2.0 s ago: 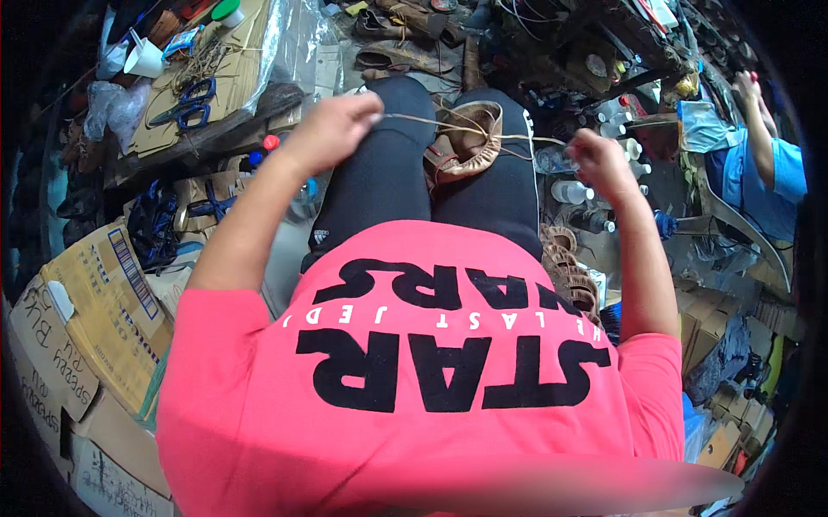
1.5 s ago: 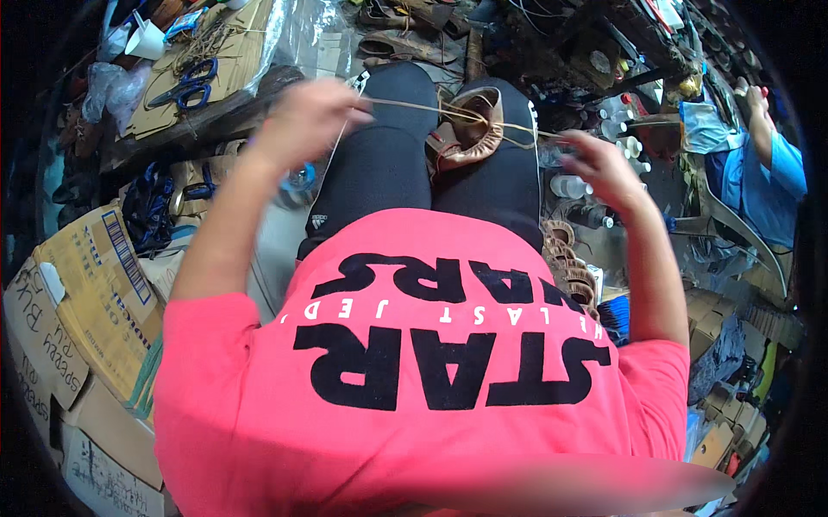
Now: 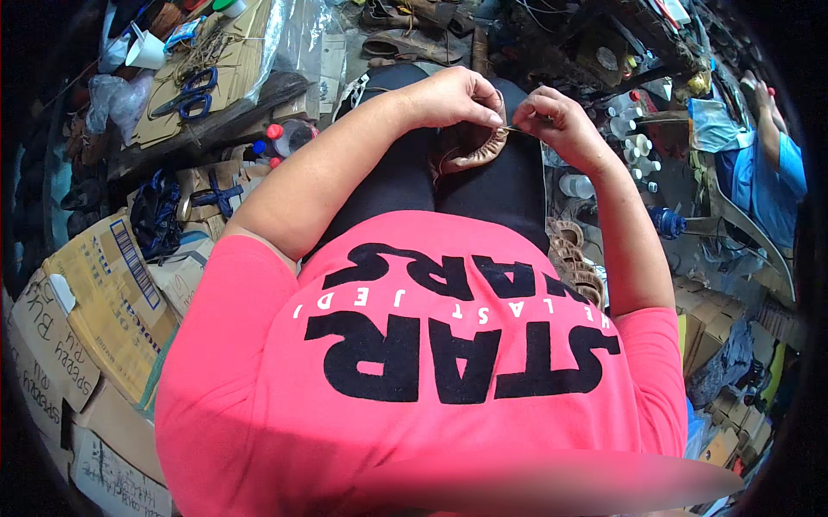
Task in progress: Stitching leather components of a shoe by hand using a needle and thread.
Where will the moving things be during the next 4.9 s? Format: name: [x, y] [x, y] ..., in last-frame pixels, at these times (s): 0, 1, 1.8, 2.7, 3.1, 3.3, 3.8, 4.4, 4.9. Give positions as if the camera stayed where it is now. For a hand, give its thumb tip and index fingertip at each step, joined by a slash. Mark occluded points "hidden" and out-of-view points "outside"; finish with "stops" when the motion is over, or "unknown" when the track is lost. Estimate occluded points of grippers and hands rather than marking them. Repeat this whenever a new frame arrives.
tan stitching thread: [520, 134] [496, 136] [500, 121] [433, 113] [405, 83] [523, 156] [510, 150] [509, 135] [509, 127]
metal sewing needle: [508, 128] hidden hidden hidden hidden hidden [515, 147] [509, 140] [505, 136]
left hand: [498, 129]/[492, 121] [460, 129]/[463, 99] [331, 48]/[344, 59] [294, 78]/[304, 66] [504, 130]/[501, 110] [511, 139]/[503, 119] [488, 134]/[503, 133] [496, 131]/[510, 131] [497, 132]/[508, 127]
right hand: [525, 127]/[518, 120] [521, 137]/[520, 128] [585, 134]/[571, 138] [499, 115]/[511, 118] [508, 149]/[521, 156] [532, 172]/[547, 183] [534, 162]/[526, 149] [527, 160]/[519, 146] [521, 148]/[512, 136]

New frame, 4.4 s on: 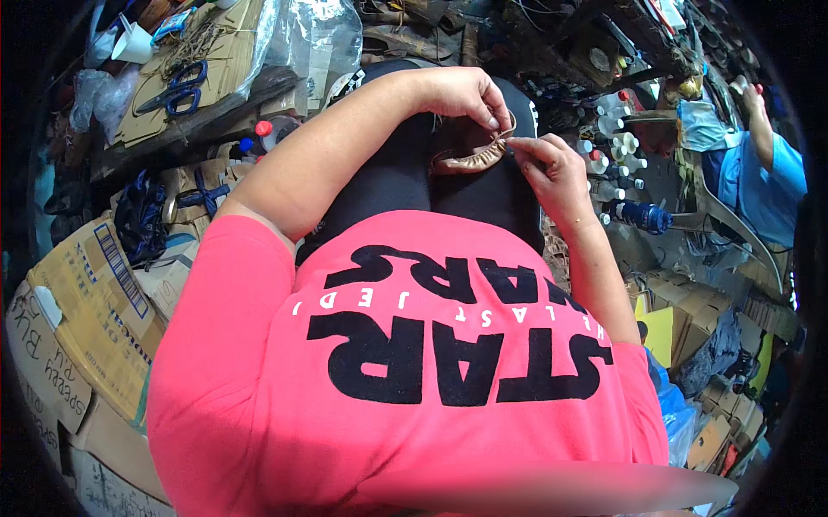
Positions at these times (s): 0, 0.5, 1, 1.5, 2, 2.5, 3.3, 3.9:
tan stitching thread: [506, 134] [505, 126] [486, 128] [489, 131] [486, 127] [488, 127] [498, 141] [507, 148]
left hand: [492, 131]/[506, 130] [493, 131]/[504, 127] [455, 97]/[481, 95] [460, 132]/[474, 126] [448, 134]/[460, 129] [453, 137]/[467, 130] [455, 124]/[476, 124] [469, 123]/[487, 125]

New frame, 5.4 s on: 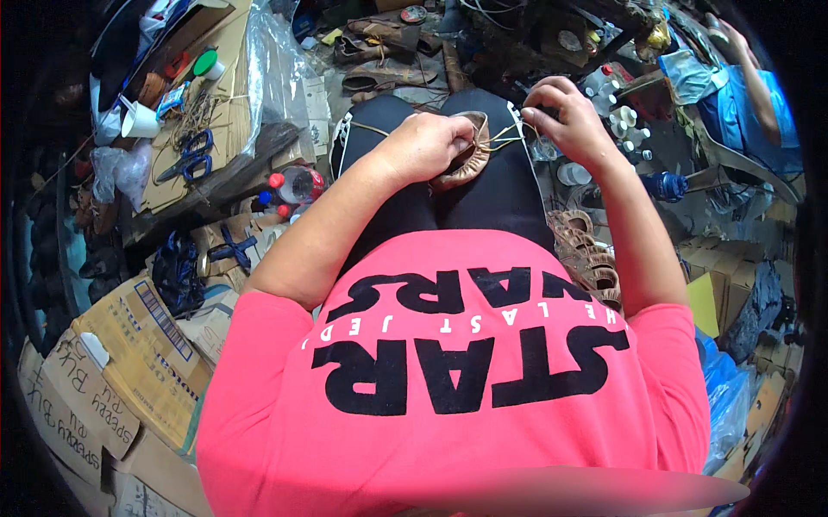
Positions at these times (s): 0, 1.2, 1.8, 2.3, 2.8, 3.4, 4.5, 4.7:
tan stitching thread: [505, 133] [466, 139] [464, 140] [507, 140] [463, 149] [478, 141] [483, 141] [439, 163]
left hand: [464, 143]/[465, 137] [171, 157]/[166, 148] [319, 147]/[323, 144] [478, 145]/[476, 130] [479, 144]/[487, 138] [474, 125]/[472, 108] [441, 110]/[439, 93] [484, 132]/[479, 118]
right hand: [526, 118]/[531, 112] [664, 177]/[666, 157] [570, 143]/[569, 151] [510, 136]/[503, 125] [510, 150]/[502, 142] [498, 143]/[495, 140] [554, 134]/[551, 123] [502, 141]/[514, 139]

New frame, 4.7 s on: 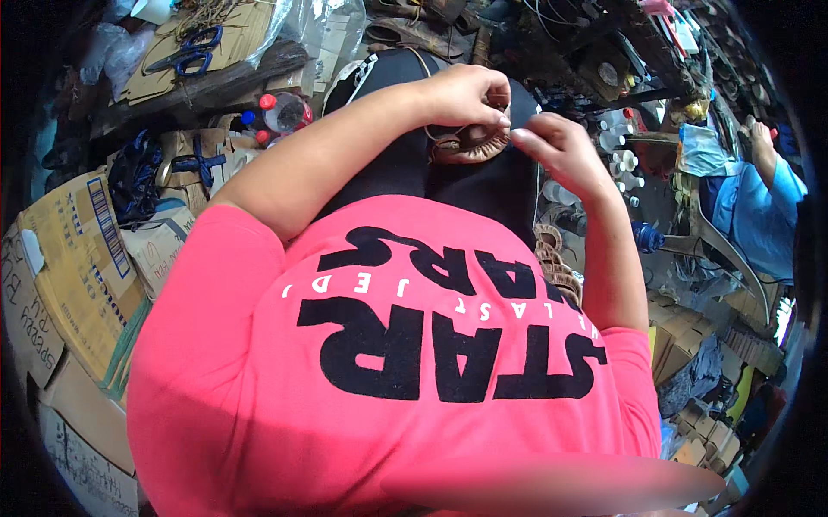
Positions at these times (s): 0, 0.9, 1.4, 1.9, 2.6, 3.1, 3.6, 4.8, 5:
tan stitching thread: [446, 136] [481, 131] [483, 131] [484, 129] [500, 129] [505, 136] [511, 142] [517, 141] [499, 128]
left hand: [503, 122]/[502, 107] [504, 129]/[511, 130] [499, 128]/[512, 130] [503, 133]/[510, 130] [464, 124]/[479, 115] [466, 116]/[487, 117] [471, 121]/[490, 123] [473, 131]/[466, 126] [481, 131]/[475, 126]
right hand: [519, 137]/[528, 140] [534, 164]/[527, 146] [527, 164]/[521, 147] [519, 148]/[514, 137] [527, 158]/[517, 136] [537, 158]/[516, 137] [534, 156]/[516, 137] [537, 146]/[543, 136] [506, 142]/[514, 133]

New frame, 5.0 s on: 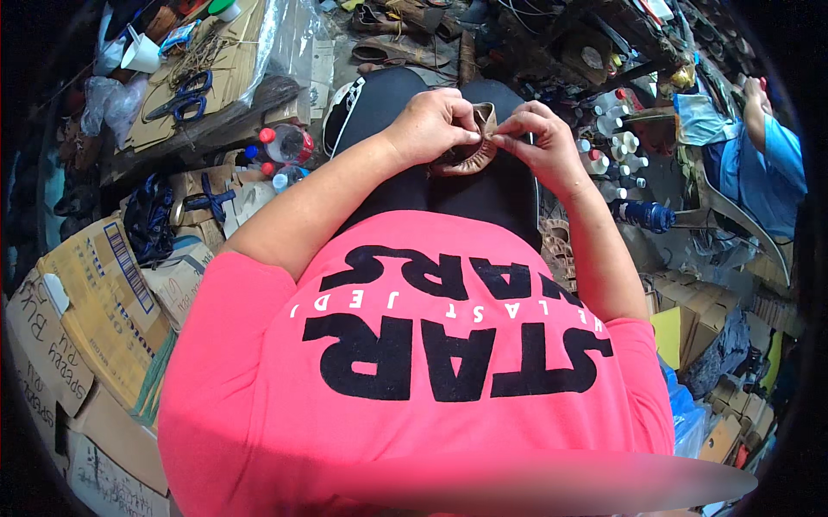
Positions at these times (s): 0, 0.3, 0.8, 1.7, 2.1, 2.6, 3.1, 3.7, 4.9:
tan stitching thread: [489, 132] [497, 135] [510, 147] [500, 135] [501, 129] [491, 132] [492, 133] [478, 131] [482, 141]
left hand: [472, 137]/[465, 133] [454, 137]/[447, 132] [482, 135]/[476, 132] [478, 133]/[475, 130] [402, 119]/[396, 121] [303, 110]/[303, 106] [420, 144]/[445, 102] [395, 111]/[406, 82] [484, 145]/[501, 140]
right hand: [497, 144]/[504, 134] [522, 142]/[523, 129] [530, 162]/[527, 150] [520, 144]/[516, 142] [579, 117]/[577, 122] [606, 164]/[602, 152] [530, 165]/[525, 138] [566, 145]/[561, 137] [526, 152]/[507, 144]

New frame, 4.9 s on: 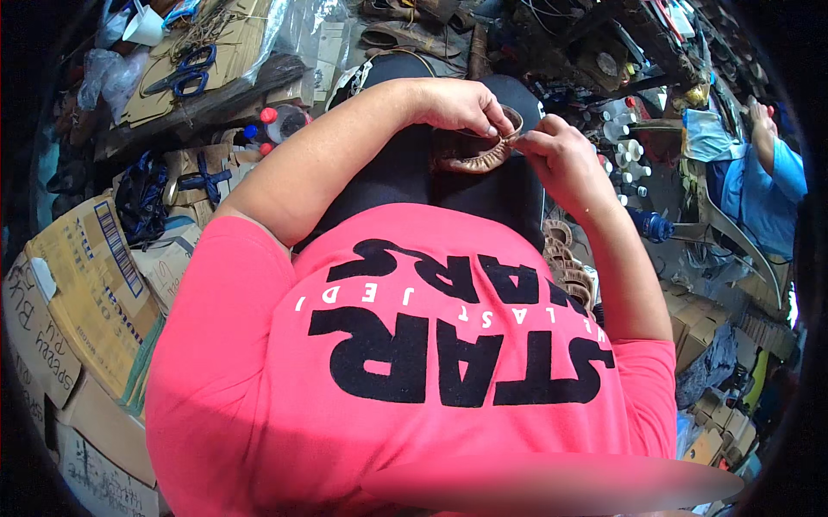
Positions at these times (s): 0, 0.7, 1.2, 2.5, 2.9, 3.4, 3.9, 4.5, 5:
tan stitching thread: [492, 137] [398, 88] [491, 117] [503, 135] [523, 145] [506, 139] [505, 136] [511, 142] [499, 132]
metal sewing needle: hidden hidden hidden hidden [540, 141] [513, 139] [515, 138] [508, 136] [504, 138]
left hand: [493, 141]/[510, 137] [484, 148]/[486, 136] [420, 29]/[418, 64] [503, 121]/[502, 112] [505, 127]/[506, 125] [498, 130]/[508, 129] [504, 129]/[510, 130] [500, 134]/[512, 132] [461, 132]/[483, 122]
right hand: [536, 152]/[518, 142] [520, 159]/[529, 150] [589, 107]/[585, 142] [508, 142]/[521, 158] [557, 161]/[550, 147] [528, 153]/[524, 142] [526, 147]/[527, 138] [520, 149]/[514, 137] [523, 167]/[514, 142]

